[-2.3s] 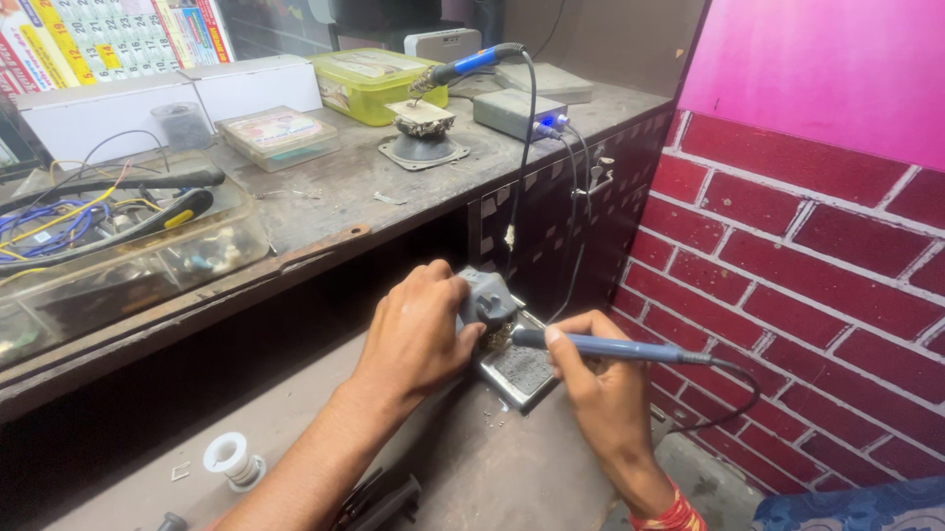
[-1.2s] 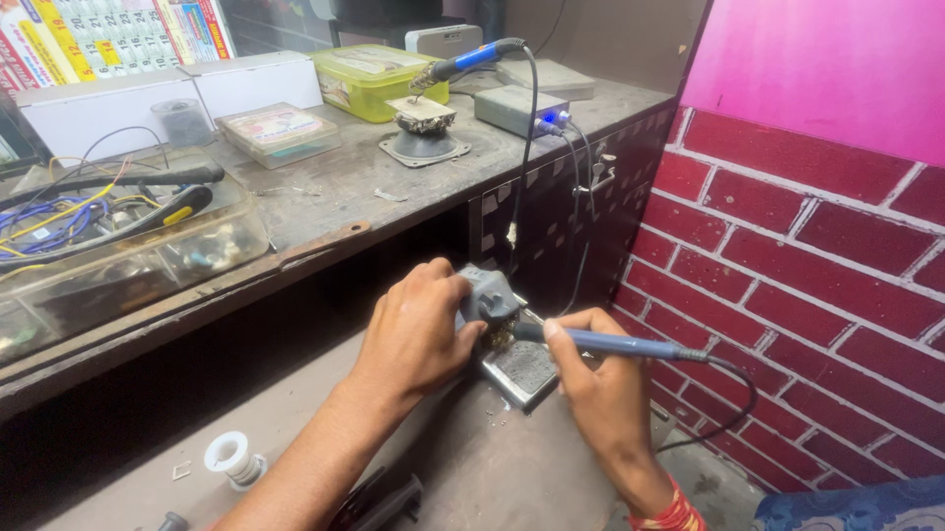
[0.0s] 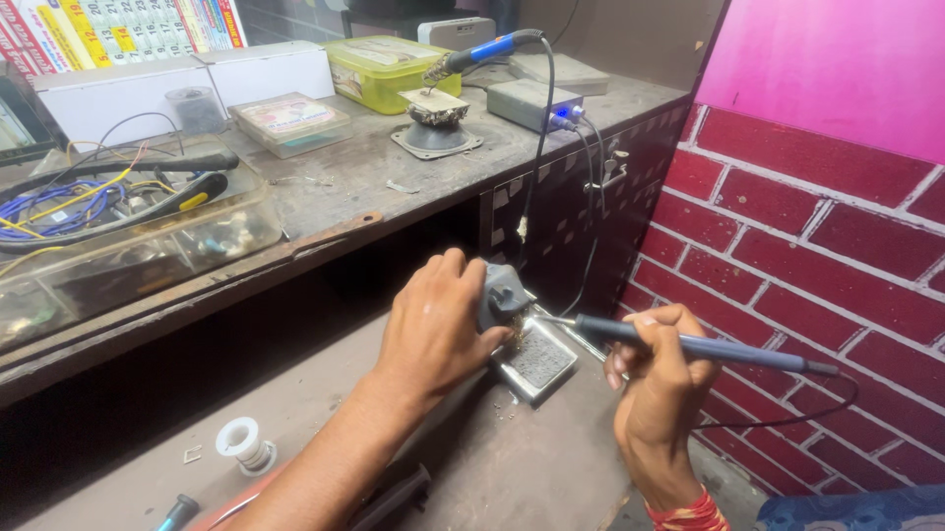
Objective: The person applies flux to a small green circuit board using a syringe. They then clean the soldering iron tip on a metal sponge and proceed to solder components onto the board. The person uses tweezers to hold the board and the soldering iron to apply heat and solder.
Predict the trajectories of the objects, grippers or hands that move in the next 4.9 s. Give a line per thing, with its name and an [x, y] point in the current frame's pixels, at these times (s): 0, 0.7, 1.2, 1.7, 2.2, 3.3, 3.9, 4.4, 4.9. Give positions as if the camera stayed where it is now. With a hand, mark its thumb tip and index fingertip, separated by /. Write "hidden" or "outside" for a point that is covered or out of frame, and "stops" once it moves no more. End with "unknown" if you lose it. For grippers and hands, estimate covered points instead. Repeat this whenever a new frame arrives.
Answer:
blue-gray soldering iron: [687, 345] [627, 341] [632, 347] [610, 345] [620, 342] [603, 345] [662, 349] [668, 344] [641, 340]
left hand: [507, 337]/[476, 286] [492, 329]/[478, 292] [489, 326]/[479, 294] [492, 327]/[482, 293] [491, 328]/[480, 293] [488, 328]/[477, 293] [490, 334]/[472, 292] [463, 315]/[466, 296] [407, 312]/[446, 290]
right hand: [647, 321]/[636, 333] [587, 329]/[585, 324] [592, 329]/[584, 330] [577, 334]/[566, 337] [586, 327]/[577, 331] [569, 330]/[564, 339] [631, 327]/[618, 338] [643, 322]/[631, 337] [609, 313]/[596, 333]

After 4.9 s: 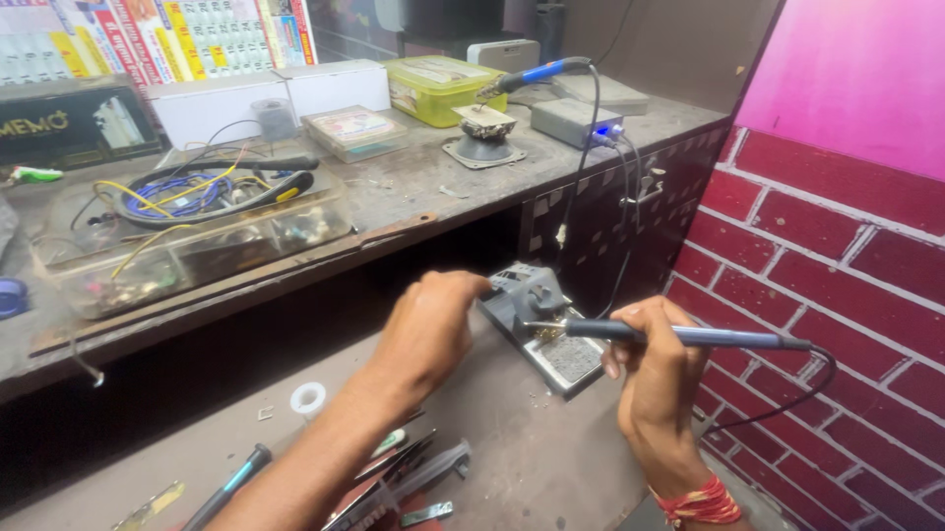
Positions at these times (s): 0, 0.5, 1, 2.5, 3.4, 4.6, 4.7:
blue-gray soldering iron: [667, 335] [557, 333] [515, 334] [483, 348] [471, 348] stops
white solder wire spool: [312, 404] [312, 404] hidden [360, 394] [387, 378] [395, 387] [397, 387]
left hand: [455, 302]/[490, 284] [357, 358]/[334, 351] [313, 416]/[316, 395] [380, 397]/[379, 377] [392, 375]/[395, 356] [369, 374]/[377, 353] [370, 374]/[373, 353]
right hand: [638, 310]/[626, 327] [520, 315]/[512, 330] [472, 319]/[466, 335] [438, 332]/[426, 324] [408, 394]/[415, 325] [405, 398]/[406, 335] [408, 396]/[408, 332]

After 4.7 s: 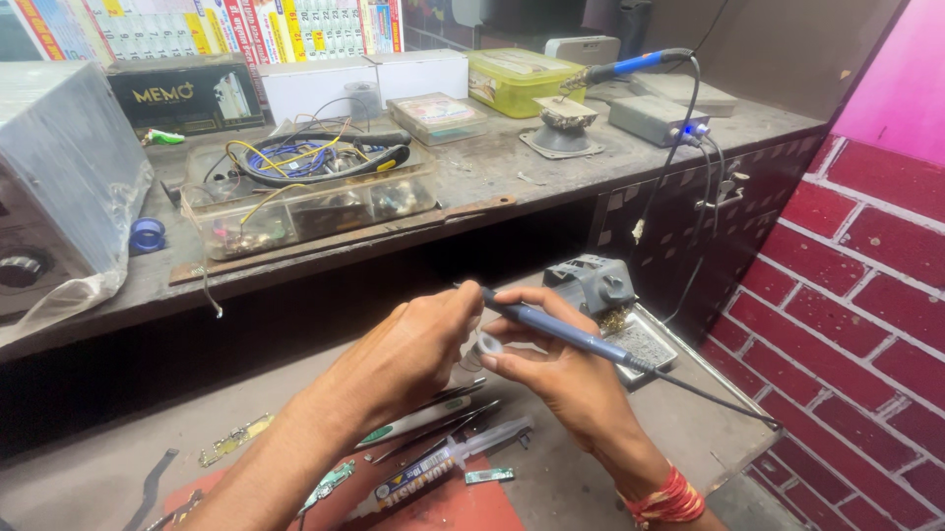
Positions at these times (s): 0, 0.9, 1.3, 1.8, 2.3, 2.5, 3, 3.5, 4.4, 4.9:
white solder wire spool: [480, 350] [483, 351] [483, 349] [487, 344] [420, 331] [413, 337] [411, 340] [412, 331] [405, 335] [404, 336]
left hand: [459, 334]/[464, 314] [468, 332]/[463, 316] [456, 309]/[466, 285] [486, 358]/[490, 334] [424, 330]/[418, 319] [418, 341]/[407, 329] [388, 347]/[404, 328] [410, 325]/[401, 317] [397, 339]/[399, 327] [383, 334]/[412, 317]
right hand: [490, 359]/[495, 301] [492, 361]/[495, 302] [496, 354]/[501, 297] [498, 353]/[510, 292] [508, 336]/[516, 292] [511, 331]/[514, 292] [530, 310]/[514, 296] stops

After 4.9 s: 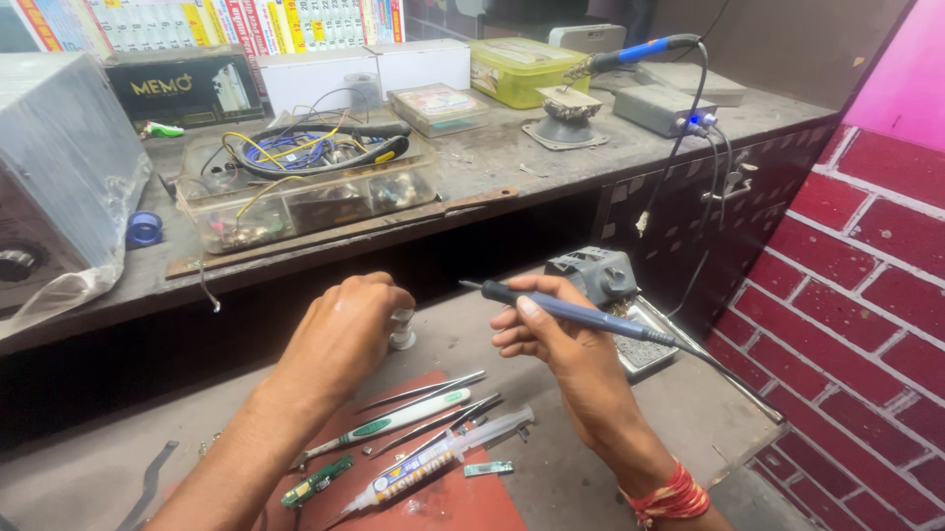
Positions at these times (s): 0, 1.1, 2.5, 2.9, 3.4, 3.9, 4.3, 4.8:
blue-gray soldering iron: [563, 308] [562, 310] [569, 276] [568, 266] [550, 262] [548, 273] stops
small green circuit board: [487, 468] [487, 468] [487, 468] [487, 468] [494, 473] [428, 394] [377, 332] [349, 325]
left hand: [378, 325]/[409, 308] [384, 321]/[401, 284] [474, 495]/[476, 470] [484, 485]/[475, 480] [485, 481]/[477, 469] [432, 385]/[433, 368] [369, 343]/[377, 317] [346, 342]/[352, 320]
right hand: [527, 304]/[511, 289] [526, 306]/[508, 293] [531, 272]/[514, 261] [528, 256]/[511, 252] [510, 257]/[493, 256] [507, 266]/[490, 270] [508, 268]/[490, 273] [530, 252]/[514, 285]

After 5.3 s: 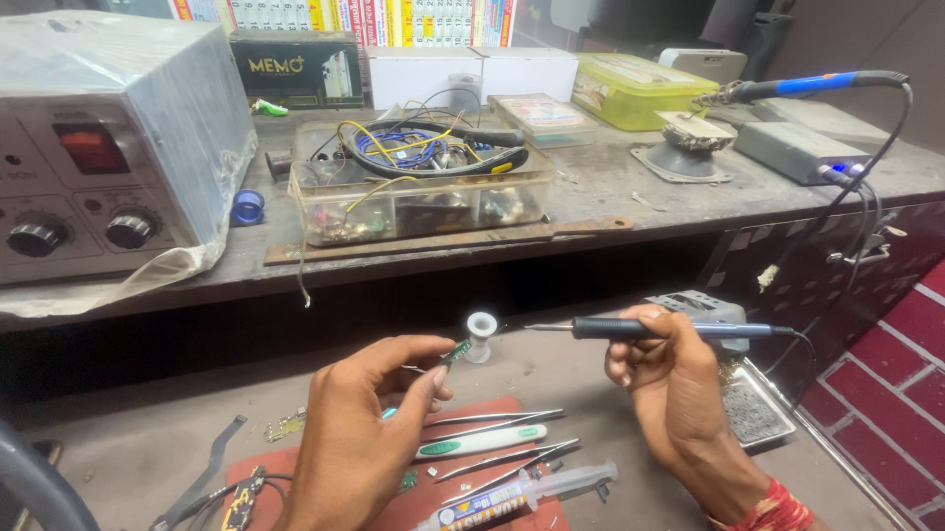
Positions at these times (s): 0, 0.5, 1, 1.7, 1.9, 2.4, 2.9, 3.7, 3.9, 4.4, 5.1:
blue-gray soldering iron: [660, 329] [661, 333] [661, 339] [653, 343] [652, 344] [654, 345] [655, 345] [653, 347] [652, 346] [653, 348] [657, 355]
right hand: [653, 311]/[633, 322] [651, 317]/[643, 326] [636, 331]/[625, 321] [625, 338]/[606, 325] [623, 338]/[605, 327] [626, 341]/[608, 328] [627, 343]/[610, 329] [624, 343]/[608, 330] [624, 344]/[609, 330] [623, 343]/[608, 330] [622, 352]/[612, 333]

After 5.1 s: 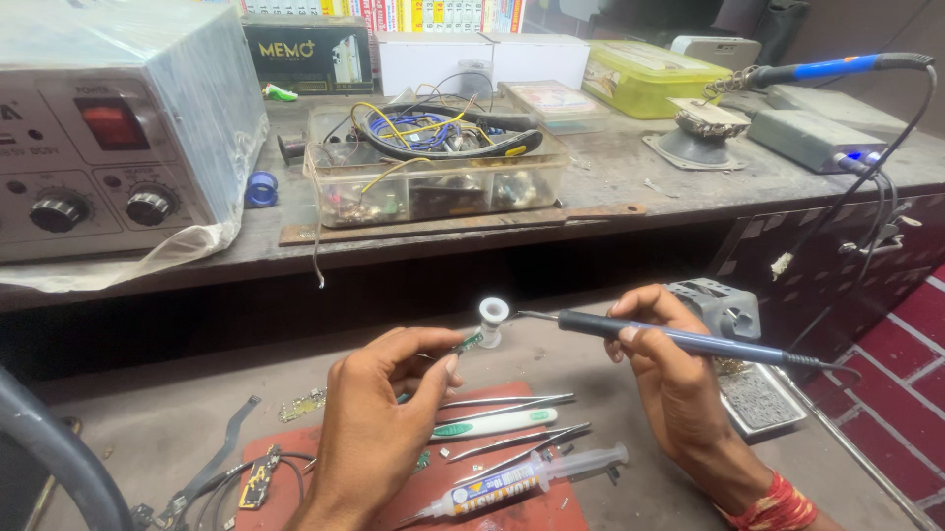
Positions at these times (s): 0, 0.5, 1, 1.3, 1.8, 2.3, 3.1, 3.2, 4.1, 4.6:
blue-gray soldering iron: [664, 338] [662, 339] [661, 342] [661, 343] [660, 343] [661, 344] [662, 349] [663, 347] [663, 359] [677, 372]
left hand: [452, 363]/[466, 327] [450, 362]/[465, 327] [454, 358]/[463, 330] [447, 360]/[462, 328] [447, 362]/[462, 328] [447, 363]/[462, 329] [459, 359]/[465, 336] [458, 359]/[464, 336] [454, 362]/[460, 342] [460, 365]/[469, 347]
right hand: [630, 335]/[619, 316] [624, 337]/[615, 317] [621, 340]/[615, 321] [621, 341]/[614, 320] [620, 343]/[615, 321] [620, 343]/[616, 322] [630, 347]/[613, 323] [631, 344]/[613, 322] [601, 349]/[594, 335] [611, 368]/[605, 344]

